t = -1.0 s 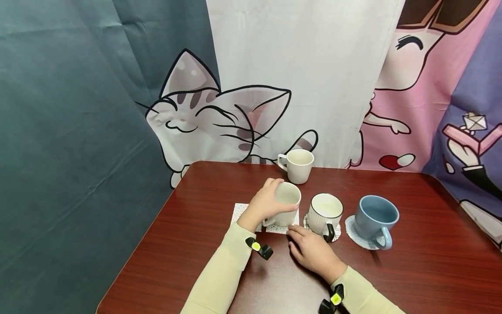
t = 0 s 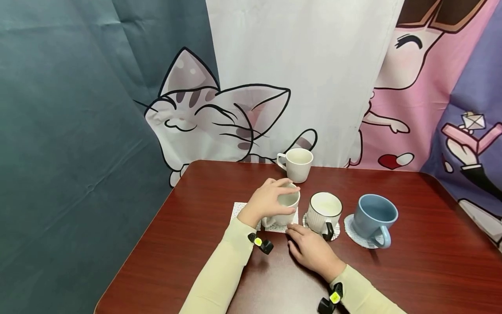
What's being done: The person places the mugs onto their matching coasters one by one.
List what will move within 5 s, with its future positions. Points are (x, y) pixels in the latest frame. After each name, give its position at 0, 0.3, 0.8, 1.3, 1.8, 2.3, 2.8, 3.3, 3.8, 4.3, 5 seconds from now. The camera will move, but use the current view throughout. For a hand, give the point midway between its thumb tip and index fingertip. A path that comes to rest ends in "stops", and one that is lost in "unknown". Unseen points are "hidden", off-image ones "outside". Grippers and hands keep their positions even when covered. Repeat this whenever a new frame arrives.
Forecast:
left hand: (298, 200) (298, 198) (299, 196) (299, 194) (297, 186) (270, 193) (272, 193) (272, 194) (272, 193) (271, 187) (276, 178)

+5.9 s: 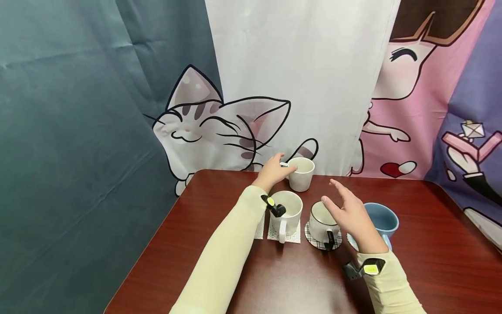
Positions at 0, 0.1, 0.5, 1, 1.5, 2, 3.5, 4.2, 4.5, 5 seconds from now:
plain white mug: (300, 174) (300, 173) (300, 174) (301, 173) (300, 174) (297, 174) (290, 169) (277, 162) (272, 161) (262, 167)
left hand: (290, 160) (290, 160) (291, 161) (293, 167) (294, 167) (292, 175) (286, 174) (275, 168) (271, 169) (260, 177)

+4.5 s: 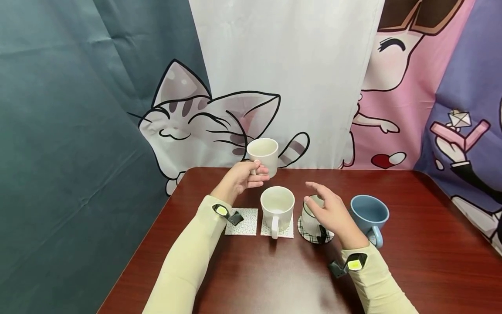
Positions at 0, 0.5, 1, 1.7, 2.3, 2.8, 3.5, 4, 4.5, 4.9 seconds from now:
plain white mug: (263, 157) (252, 164) (244, 173) (236, 188) (236, 193) (235, 198) (237, 201) stops
left hand: (262, 165) (251, 174) (242, 183) (234, 200) (234, 205) (233, 209) (235, 213) (237, 216) (222, 205) (219, 195)
right hand: (306, 192) (284, 203) (256, 227) (245, 243) (241, 244) stops

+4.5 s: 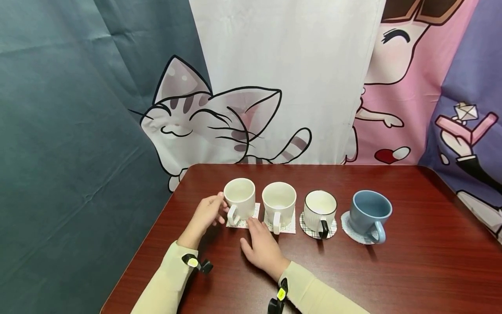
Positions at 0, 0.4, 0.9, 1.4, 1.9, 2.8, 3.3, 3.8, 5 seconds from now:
right hand: (243, 230) (249, 218) (248, 215) (247, 214) (247, 215) stops

